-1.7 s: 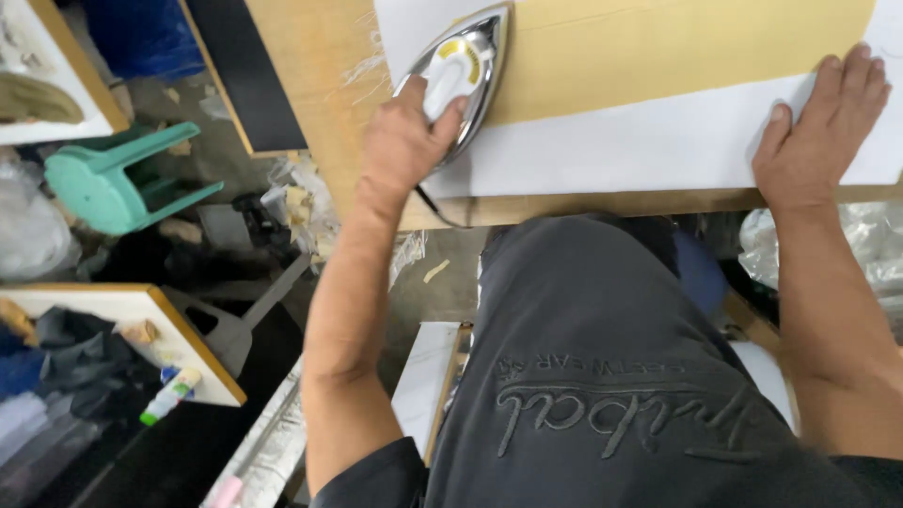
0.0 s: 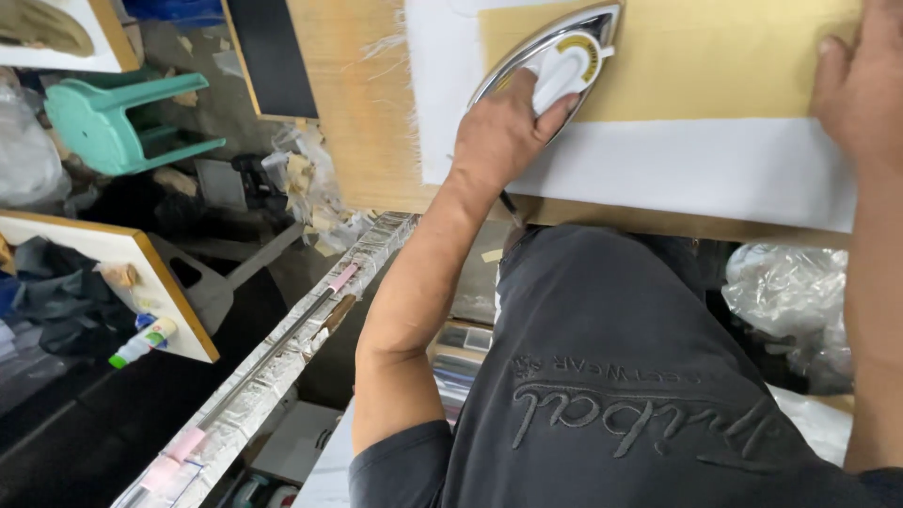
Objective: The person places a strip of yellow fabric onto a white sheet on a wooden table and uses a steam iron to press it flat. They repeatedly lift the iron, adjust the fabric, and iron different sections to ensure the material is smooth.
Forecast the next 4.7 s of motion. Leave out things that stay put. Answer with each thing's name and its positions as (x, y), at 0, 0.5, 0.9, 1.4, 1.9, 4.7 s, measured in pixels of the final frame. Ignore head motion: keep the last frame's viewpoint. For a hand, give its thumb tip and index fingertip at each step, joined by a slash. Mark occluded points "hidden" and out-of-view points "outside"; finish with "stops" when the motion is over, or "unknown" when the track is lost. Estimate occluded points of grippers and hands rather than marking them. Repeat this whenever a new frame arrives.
white and chrome iron: (550, 71) outside outside outside (306, 2) (306, 2)
yellow fabric strip: (677, 59) (677, 59) (677, 59) (677, 59) (684, 62) outside
left hand: (572, 101)/(529, 92) outside outside (346, 63)/(324, 33) (463, 132)/(454, 107) outside

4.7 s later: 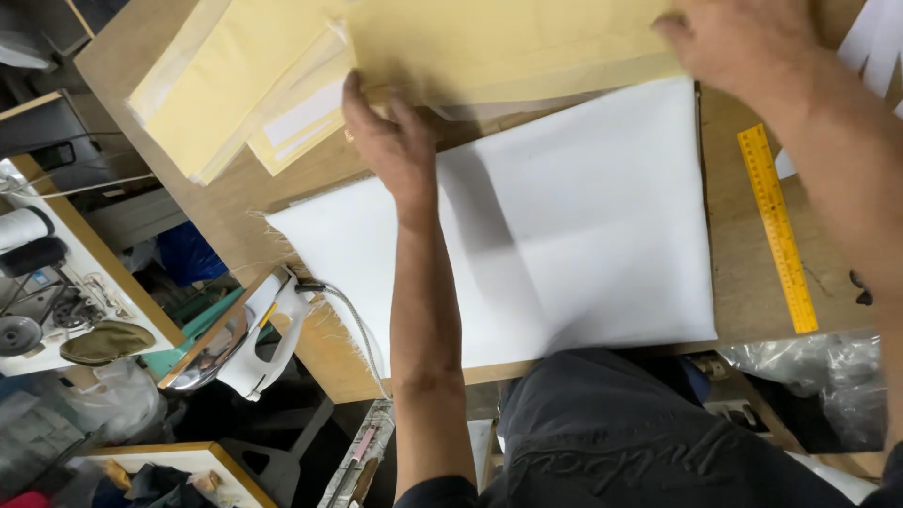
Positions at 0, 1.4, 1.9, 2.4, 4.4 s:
yellow fabric strip: (522, 42) (548, 69) hidden hidden hidden
yellow fabric strip: hidden hidden (472, 234) (485, 268) (481, 300)
left hand: (388, 88)/(364, 73) (516, 46)/(514, 51) (342, 278)/(344, 266) (416, 323)/(402, 300) (374, 356)/(378, 342)

